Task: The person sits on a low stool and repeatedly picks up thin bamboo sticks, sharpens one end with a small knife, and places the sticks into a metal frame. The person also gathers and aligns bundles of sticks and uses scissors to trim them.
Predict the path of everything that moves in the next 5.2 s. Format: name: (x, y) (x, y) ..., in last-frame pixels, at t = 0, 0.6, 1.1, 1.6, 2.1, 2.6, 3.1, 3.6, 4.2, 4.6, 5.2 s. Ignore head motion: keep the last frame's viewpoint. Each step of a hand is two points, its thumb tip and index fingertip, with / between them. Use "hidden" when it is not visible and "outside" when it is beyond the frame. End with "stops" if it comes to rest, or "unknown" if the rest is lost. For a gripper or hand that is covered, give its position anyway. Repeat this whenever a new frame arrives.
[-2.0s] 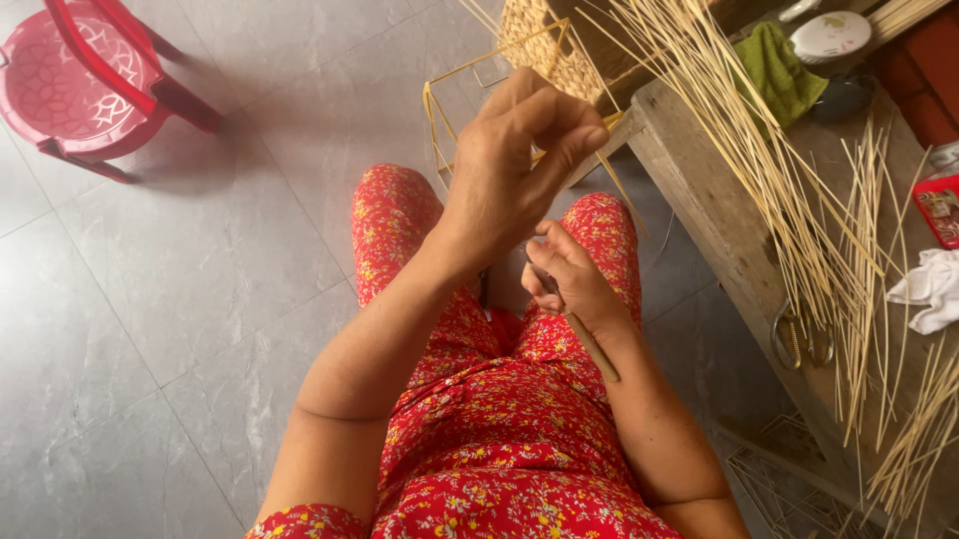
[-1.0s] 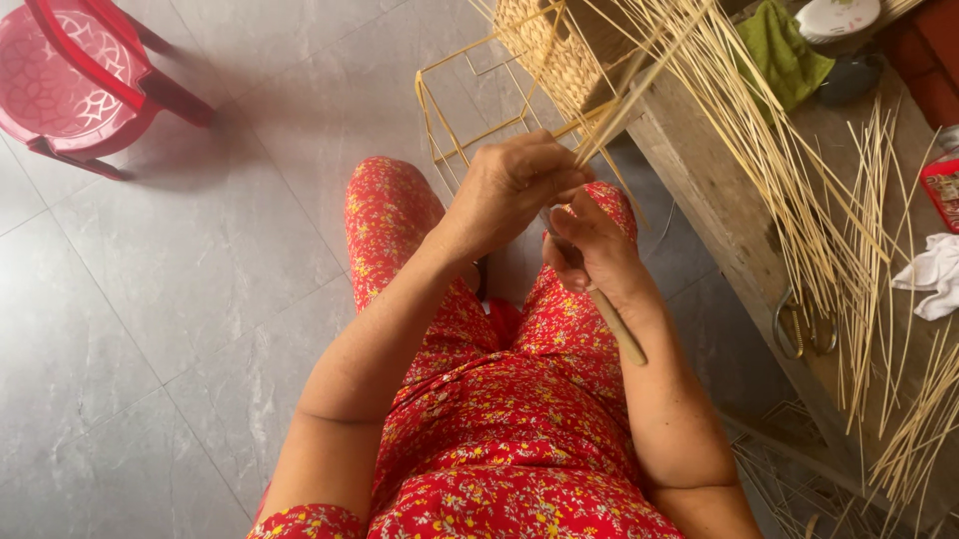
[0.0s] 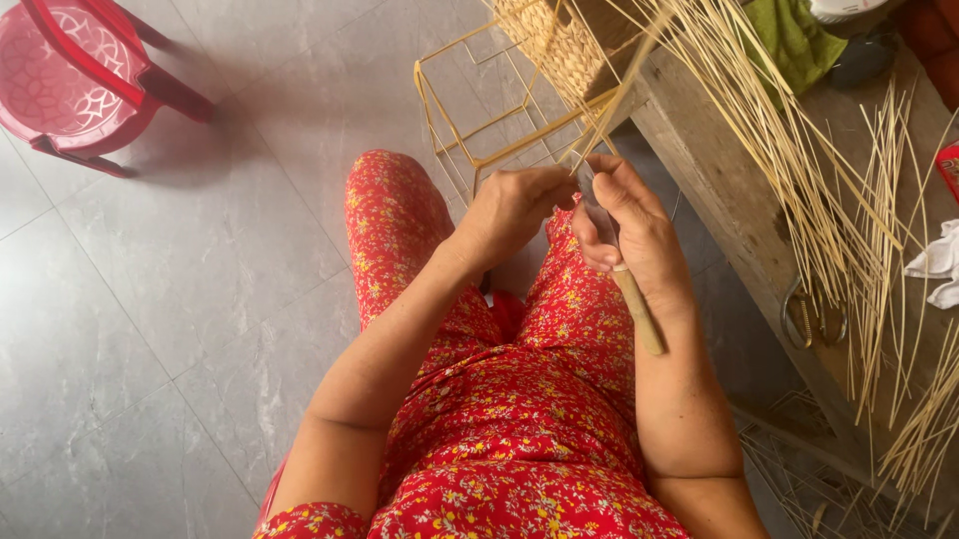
small knife with wooden handle: (619, 269) (606, 270) (587, 291) (590, 272) (559, 293) (565, 305) (660, 261) (783, 204) (639, 149) (618, 143) (635, 157)
thin bamboo stick: (596, 138) (570, 138) (574, 117) (603, 133) (542, 137) (425, 48) (514, 72) (773, 58) hidden hidden hidden
left hand: (563, 198)/(567, 188) (557, 168)/(558, 139) (575, 150)/(574, 145) (563, 176)/(566, 164) (554, 104)/(552, 99) outside (475, 10)/(476, 14) (493, 115)/(495, 98) (489, 192)/(493, 182) (490, 198)/(495, 189) (489, 202)/(493, 192)
right hand: (605, 176)/(579, 168) (584, 179)/(565, 175) (538, 207)/(527, 205) (556, 196)/(544, 196) (517, 236)/(509, 237) (542, 236)/(529, 240) (584, 182)/(572, 166) (782, 117)/(767, 111) (625, 137)/(638, 130) (598, 141)/(604, 140) (606, 135)/(615, 136)

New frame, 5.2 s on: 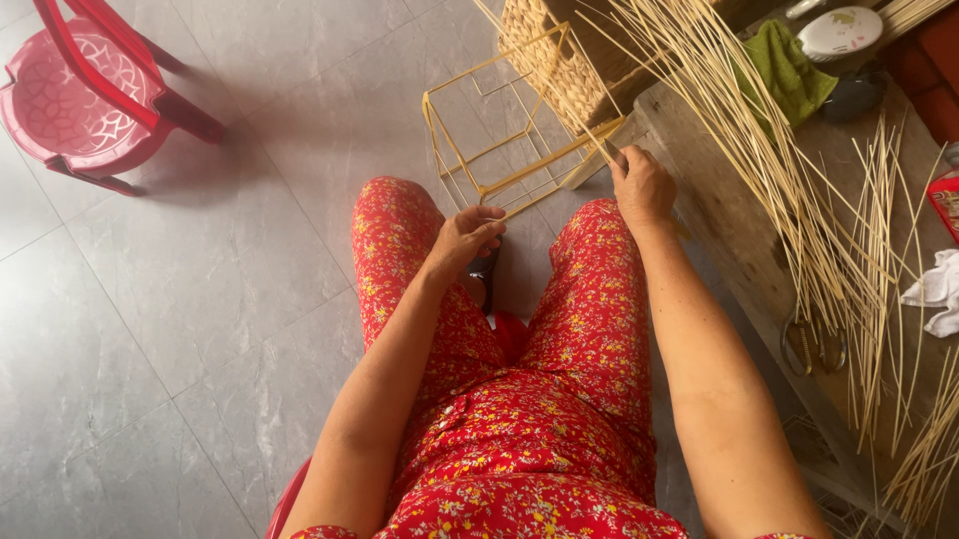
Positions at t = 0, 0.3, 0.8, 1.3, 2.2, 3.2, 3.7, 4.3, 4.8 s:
small knife with wooden handle: (641, 183) (644, 184) hidden hidden (629, 253) (561, 205) (625, 250) (640, 301) (639, 307)
thin bamboo stick: (551, 93) (557, 91) (540, 104) (446, 102) (566, 216) (473, 172) (584, 224) (590, 257) (581, 281)
left hand: (498, 225)/(501, 216) (497, 224)/(500, 214) (510, 198)/(515, 186) (450, 69)/(451, 28) (572, 174)/(573, 110) (595, 299)/(614, 294) (588, 237)/(629, 184) (600, 270)/(630, 203) (597, 270)/(628, 205)
right hand: (613, 161)/(621, 162) (623, 162)/(632, 159) (621, 213)/(616, 205) (502, 235)/(502, 238) (582, 248)/(569, 225) (521, 223)/(519, 230) (654, 217)/(608, 193) (669, 281)/(653, 211) (666, 285)/(651, 219)

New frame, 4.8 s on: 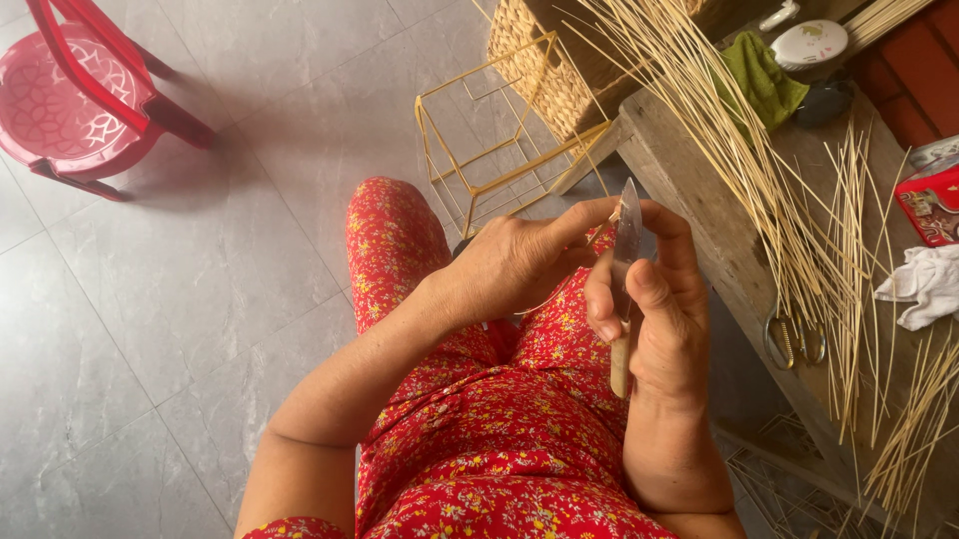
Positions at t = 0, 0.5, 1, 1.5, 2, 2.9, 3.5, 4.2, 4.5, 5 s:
small knife with wooden handle: (625, 290) (626, 288) (626, 283) (610, 284) (610, 287) (552, 314) (575, 271) (586, 258) (618, 199) (828, 301)
thin bamboo stick: (569, 269) (590, 236) (593, 234) (594, 217) (589, 210) (595, 130) (580, 155) (481, 124) (529, 171) (582, 123)
left hand: (584, 261)/(613, 196) (571, 254)/(616, 196) (570, 255)/(615, 197) (585, 239)/(589, 214) (582, 220)/(591, 182) (615, 121)/(612, 115) (567, 187)/(561, 178) (502, 51)/(511, 43) (565, 120)/(574, 107) (584, 137)/(594, 108)
right hand: (650, 267)/(634, 207) (653, 262)/(638, 209) (648, 255)/(630, 210) (628, 242)/(608, 205) (616, 233)/(600, 210) (514, 243)/(504, 230) (553, 210)/(544, 193) (570, 222)/(554, 218) (581, 185)/(569, 180) (793, 286)/(790, 279)

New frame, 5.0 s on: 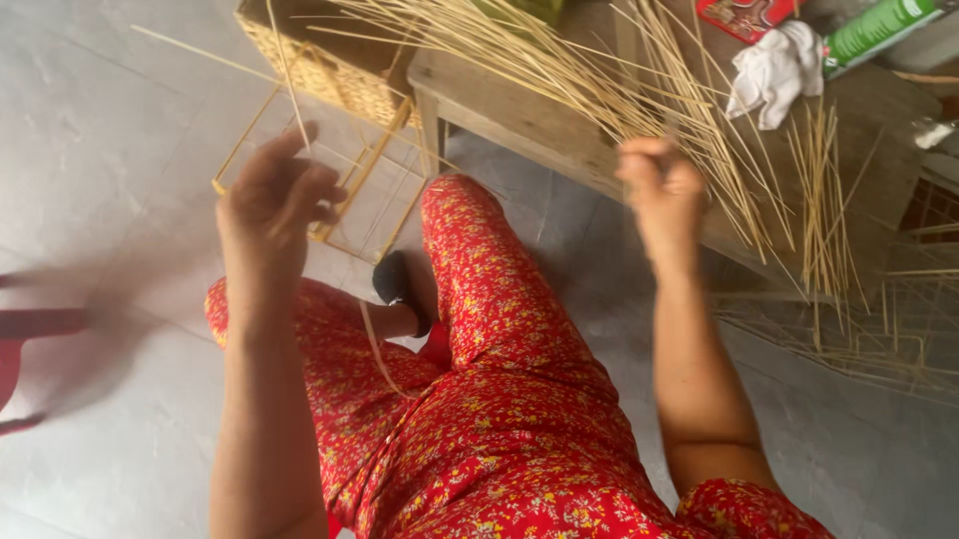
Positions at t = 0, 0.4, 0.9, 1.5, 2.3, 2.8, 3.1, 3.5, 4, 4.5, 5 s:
small knife with wooden handle: (668, 157) (855, 253) (845, 210) (509, 187) (462, 110) (464, 171) (410, 201) (419, 277) (447, 296) (428, 259) (417, 314)
thin bamboo stick: (312, 157) (332, 158) (250, 161) hidden hidden hidden hidden hidden hidden hidden hidden
thin bamboo stick: (285, 82) (285, 82) (285, 82) (285, 82) (285, 82) (350, 115) (280, 156) (217, 116) (304, 190) (342, 357) (370, 374)
left hand: (322, 169)/(315, 135) (332, 158)/(332, 147) (246, 149)/(245, 147) (224, 161)/(201, 130) (353, 226)/(352, 214) (375, 233)/(375, 220) (342, 223)/(337, 198) (222, 189)/(222, 162) (120, 197)/(85, 149) (292, 285)/(241, 242) (358, 292)/(319, 256)
right hand: (634, 161)/(627, 156) (827, 249)/(828, 245) (809, 204)/(804, 201) (472, 184)/(456, 176) (447, 118)/(462, 121) (411, 154)/(415, 156) (370, 215)/(363, 211) (382, 274)/(389, 280) (416, 292)/(415, 290) (402, 212)/(392, 229) (392, 287)/(354, 224)

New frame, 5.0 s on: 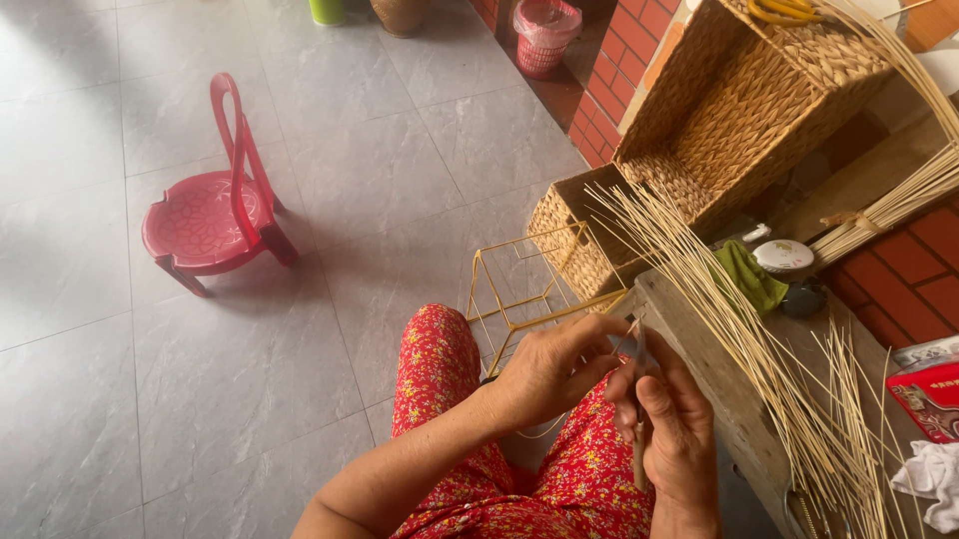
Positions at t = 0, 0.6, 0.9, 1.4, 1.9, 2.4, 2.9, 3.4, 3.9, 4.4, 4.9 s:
small knife with wooden handle: (640, 407) (633, 418) (642, 429) (642, 413) (643, 412) (642, 414) (642, 416) (642, 412) (638, 404) stops
thin bamboo stick: (562, 419) (587, 384) (580, 412) (609, 365) (623, 324) (627, 318) (631, 316) (635, 315) (631, 315) (627, 311) (622, 314)
left hand: (611, 364)/(625, 328) (611, 364)/(618, 342) (608, 356)/(616, 334) (603, 360)/(620, 323) (610, 368)/(623, 328) (606, 366)/(621, 332) (608, 369)/(624, 336) (609, 364)/(627, 332) (608, 358)/(623, 331) (602, 349)/(609, 331) (600, 354)/(604, 341)
right hand: (649, 378)/(639, 327) (642, 384)/(628, 338) (662, 384)/(636, 335) (665, 375)/(637, 325) (663, 380)/(645, 330) (659, 379)/(638, 339) (657, 382)/(636, 348) (657, 377)/(635, 345) (650, 365)/(631, 337) (647, 354)/(626, 328) (638, 348)/(619, 332)

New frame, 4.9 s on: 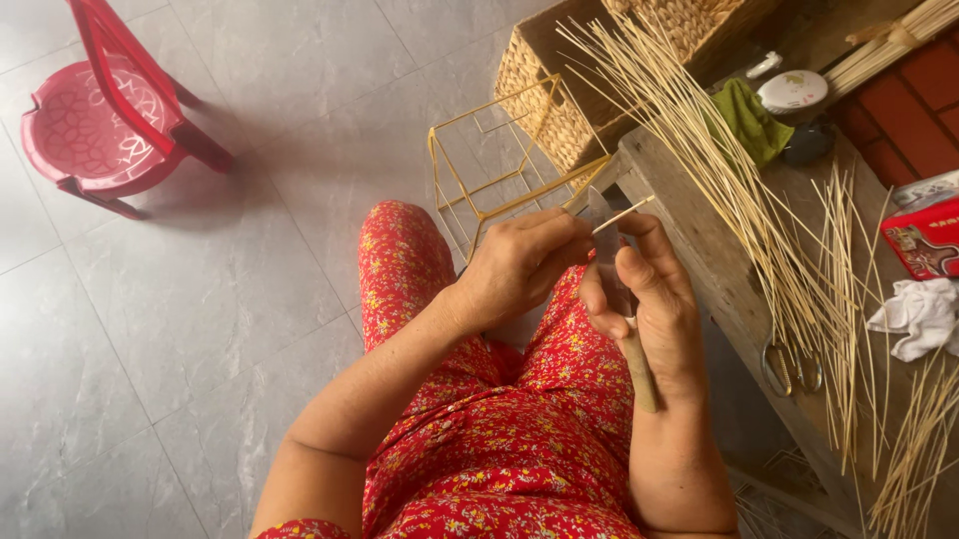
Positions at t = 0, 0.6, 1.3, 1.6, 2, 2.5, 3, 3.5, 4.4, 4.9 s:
small knife with wooden handle: (623, 305) (624, 307) (630, 301) (628, 298) (618, 297) (614, 294) (613, 293) (612, 293) (607, 291) (617, 283)
thin bamboo stick: (592, 232) (591, 234) (591, 233) (595, 229) (596, 223) (605, 209) (605, 209) (617, 196) (608, 197) (627, 188)
left hand: (584, 254)/(588, 237) (583, 254)/(583, 245) (581, 255)/(587, 244) (581, 260)/(587, 239) (574, 252)/(577, 247) (575, 248)/(571, 251) (575, 249)/(576, 247) (575, 250)/(579, 245) (569, 252)/(566, 254) (568, 253)/(571, 248)
right hand: (627, 245)/(603, 226) (625, 243)/(600, 233) (626, 242)/(601, 229) (631, 240)/(608, 226) (616, 239)/(595, 229) (610, 238)/(586, 228) stops

